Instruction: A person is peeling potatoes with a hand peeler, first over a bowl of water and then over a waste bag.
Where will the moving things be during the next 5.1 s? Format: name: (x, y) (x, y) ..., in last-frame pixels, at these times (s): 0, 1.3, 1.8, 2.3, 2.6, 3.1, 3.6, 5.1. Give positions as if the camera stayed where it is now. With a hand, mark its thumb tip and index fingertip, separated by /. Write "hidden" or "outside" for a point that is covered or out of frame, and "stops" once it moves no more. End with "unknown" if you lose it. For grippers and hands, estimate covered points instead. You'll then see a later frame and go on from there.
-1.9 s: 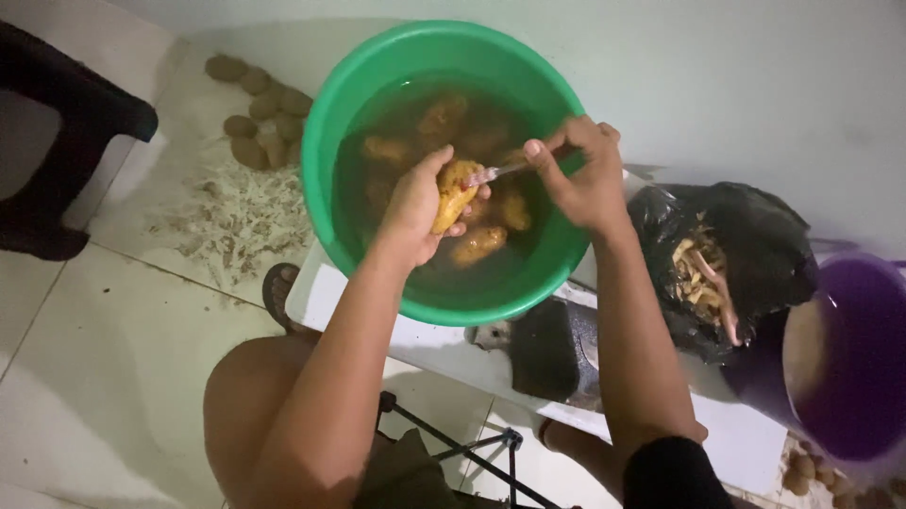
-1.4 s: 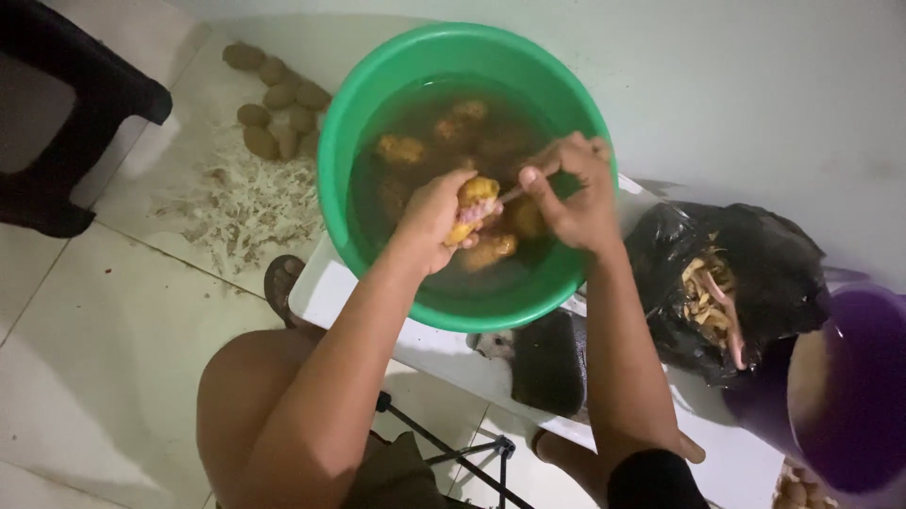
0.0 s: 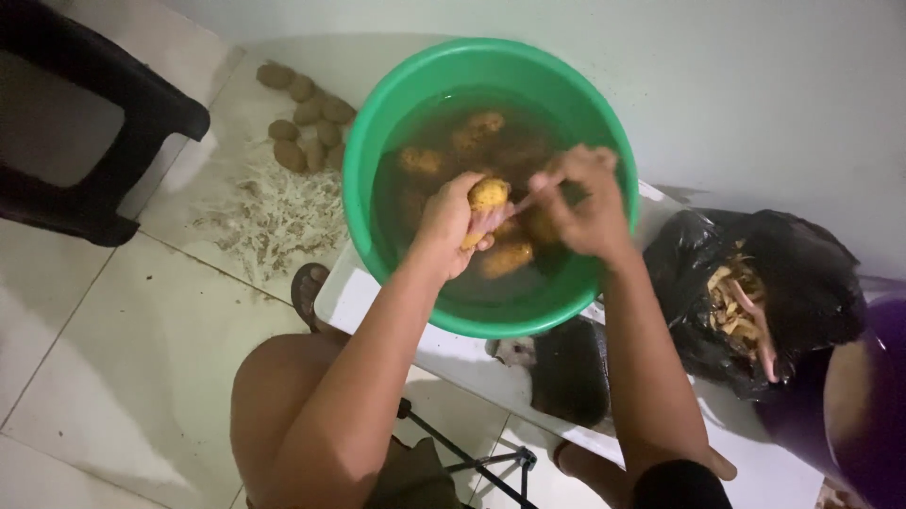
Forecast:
yellow potato with dark spots: (484, 208) (479, 211) (469, 204) (468, 195) (470, 199) (484, 217) (480, 215) (478, 209)
toothbrush with red and white bristles: (521, 205) (531, 187) (520, 211) (510, 230) (534, 204) (544, 179) (534, 200) (538, 195)
left hand: (484, 178)/(491, 196) (482, 167)/(497, 191) (472, 154)/(492, 181) (463, 147)/(483, 172) (476, 161)/(480, 184) (491, 181)/(496, 208) (490, 184)/(492, 207) (487, 178)/(492, 200)
right hand: (534, 177)/(548, 191) (561, 158)/(567, 176) (537, 177)/(554, 198) (505, 216)/(527, 214) (556, 169)/(568, 188) (572, 141)/(572, 166) (554, 157)/(560, 174) (573, 150)/(582, 176)

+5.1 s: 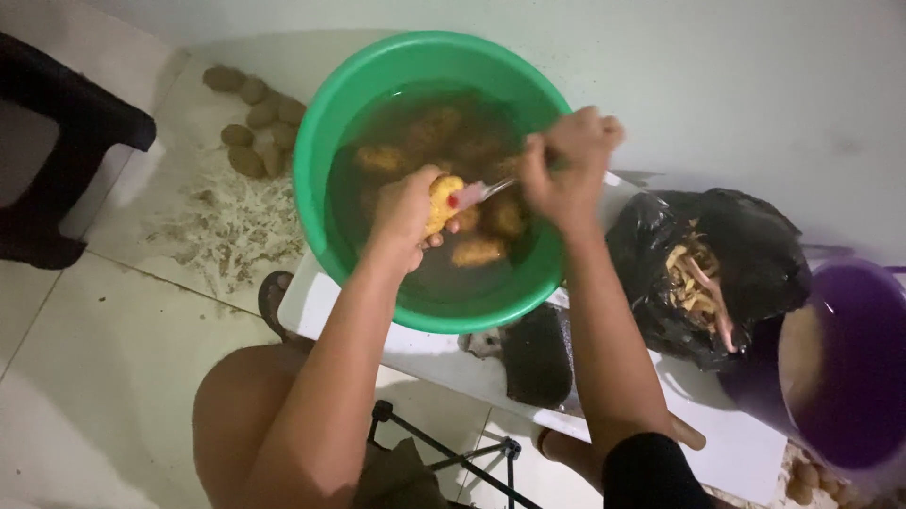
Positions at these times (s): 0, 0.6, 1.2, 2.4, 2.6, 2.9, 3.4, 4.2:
yellow potato with dark spots: (442, 202) (437, 196) (427, 187) (443, 198) (447, 207) (446, 208) (445, 211) (440, 205)
toothbrush with red and white bristles: (500, 185) (534, 173) (501, 195) (507, 170) (476, 210) (469, 214) (489, 187) (494, 184)
left hand: (448, 170)/(455, 193) (444, 146)/(469, 178) (425, 150)/(456, 165) (446, 150)/(449, 178) (452, 163)/(442, 195) (447, 170)/(456, 186) (447, 176)/(435, 206) (441, 167)/(456, 186)
right hand: (531, 138)/(542, 164) (568, 135)/(566, 160) (524, 155)/(528, 176) (535, 130)/(543, 156) (487, 163)/(503, 189) (482, 163)/(506, 192) (509, 140)/(521, 166) (522, 133)/(535, 159)

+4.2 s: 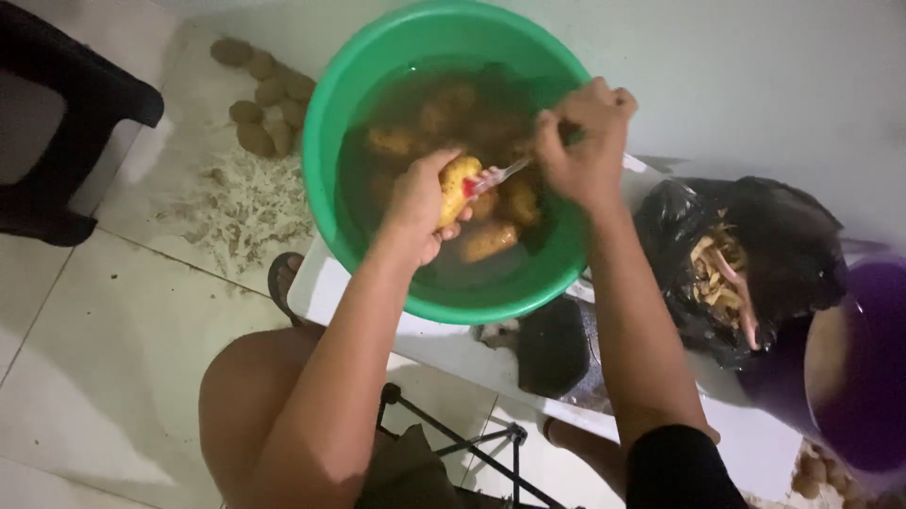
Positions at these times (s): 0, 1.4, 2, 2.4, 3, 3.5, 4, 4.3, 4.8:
yellow potato with dark spots: (456, 189) (462, 190) (435, 175) (429, 183) (425, 207) (449, 223) (446, 218) (458, 230) (457, 228)
toothbrush with red and white bristles: (514, 168) (511, 179) (529, 171) (503, 231) (504, 270) (537, 283) (509, 265) (515, 235) (493, 239)
left hand: (458, 149)/(473, 169) (465, 152)/(472, 177) (429, 125)/(443, 154) (431, 136)/(436, 158) (454, 170)/(423, 167) (453, 183)/(451, 194) (445, 180)/(457, 199) (461, 191)/(471, 212) (460, 193)/(469, 214)
right hand: (546, 114)/(559, 142) (534, 128)/(541, 152) (555, 135)/(562, 156) (514, 197)/(534, 212) (516, 271)/(533, 259) (551, 285)/(561, 284) (503, 254)/(514, 247) (532, 225)/(542, 224) (500, 225)/(514, 226)

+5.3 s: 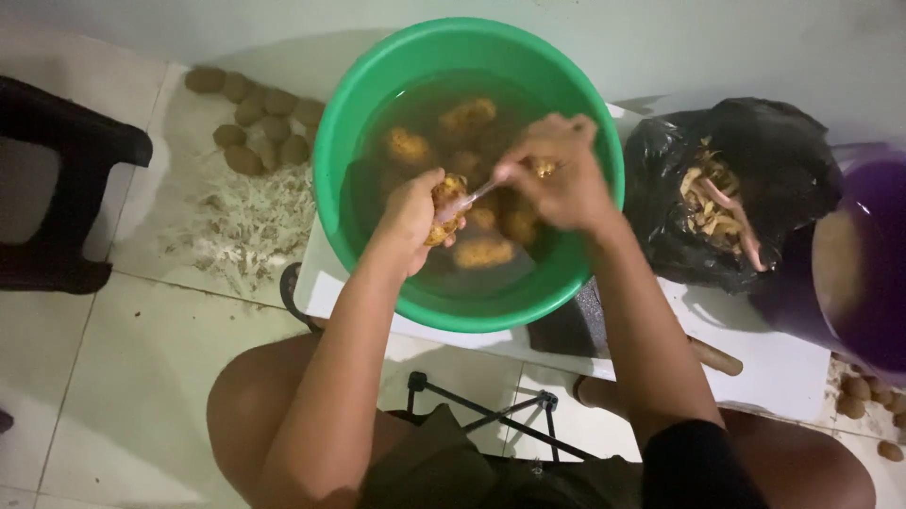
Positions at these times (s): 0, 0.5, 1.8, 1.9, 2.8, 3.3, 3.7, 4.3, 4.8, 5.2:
yellow potato with dark spots: (446, 208) (448, 210) (431, 190) (419, 182) (444, 189) stops
toothbrush with red and white bristles: (483, 191) (492, 190) (480, 223) (476, 228) (477, 200) (483, 185) (480, 204) (471, 217) (488, 187) (475, 212)
left hand: (442, 166)/(455, 189) (445, 166)/(459, 193) (418, 154)/(446, 163) (402, 147)/(431, 148) (425, 164)/(442, 180) (420, 156)/(448, 167) (420, 161)/(452, 170) (425, 165)/(449, 175) (434, 162)/(460, 174) (430, 162)/(450, 175)
right hand: (491, 171)/(502, 177) (507, 164)/(517, 173) (485, 199)/(497, 206) (472, 214)/(491, 210) (481, 180)/(488, 183) (502, 161)/(503, 170) (488, 174)/(492, 186) (480, 191)/(482, 200) (511, 163)/(505, 174) (484, 190)/(491, 199)

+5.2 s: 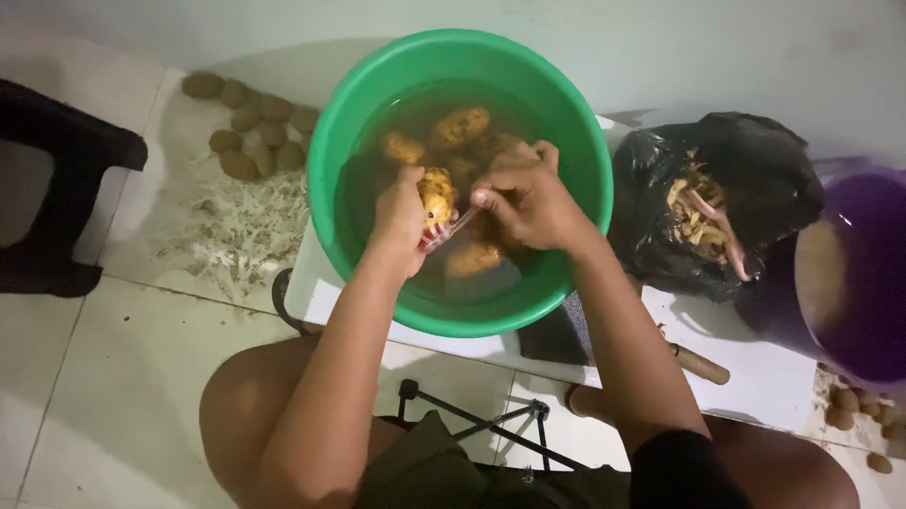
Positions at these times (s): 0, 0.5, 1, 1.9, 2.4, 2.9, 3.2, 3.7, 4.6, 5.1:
yellow potato with dark spots: (436, 201) (438, 204) (440, 202) (437, 200) (438, 200) (439, 203) (441, 211) (440, 211) (406, 179) (416, 197)
toothbrush with red and white bristles: (464, 219) (478, 195) (480, 206) (492, 196) (476, 211) (467, 216) (472, 213) (484, 189) (487, 210) (496, 205)
left hand: (420, 169)/(440, 182) (415, 163)/(439, 183) (422, 166)/(440, 185) (423, 169)/(455, 184) (428, 169)/(448, 188) (439, 158)/(440, 182) (455, 160)/(455, 185) (456, 167)/(446, 185) (394, 139)/(406, 159) (433, 272)/(438, 247)
right hand: (473, 197)/(480, 206) (494, 171)/(495, 186) (493, 177)/(490, 189) (504, 165)/(503, 183) (485, 184)/(486, 200) (476, 187)/(481, 204) (482, 182)/(485, 202) (502, 157)/(501, 176) (491, 187)/(501, 192) (511, 190)/(517, 185)

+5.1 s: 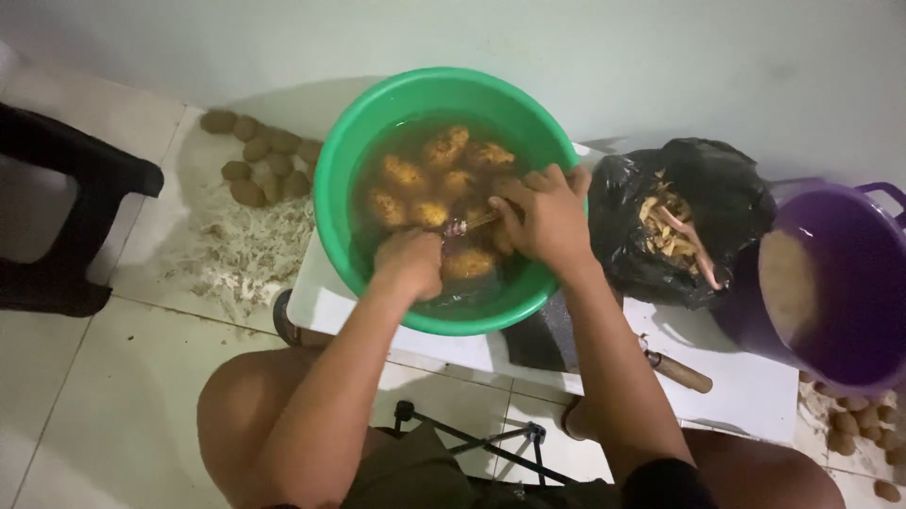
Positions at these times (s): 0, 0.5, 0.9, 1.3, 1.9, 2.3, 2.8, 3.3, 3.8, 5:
yellow potato with dark spots: (413, 210) (422, 226) (426, 220) (422, 232) (431, 245) (440, 255) (446, 254) (435, 231) (439, 230) (437, 239)
toothbrush with red and white bristles: (486, 218) (495, 196) (501, 190) (495, 222) (481, 220) (471, 235) (480, 230) (492, 206) (466, 223) (466, 236)
left hand: (429, 283)/(434, 261) (432, 251)/(425, 227) (434, 189)/(439, 213) (419, 193)/(433, 221) (437, 209)/(440, 232) (446, 227)/(444, 250) (451, 223)/(453, 246) (391, 179)/(451, 212) (388, 175)/(454, 211) (399, 174)/(459, 223)
right hand: (499, 205)/(505, 200) (513, 183)/(522, 184) (522, 182)/(530, 181) (518, 221)/(524, 218) (492, 205)/(503, 206) (472, 220)/(483, 219) (488, 212)/(501, 214) (511, 184)/(519, 195) (477, 206)/(490, 213) (471, 221)/(486, 225)

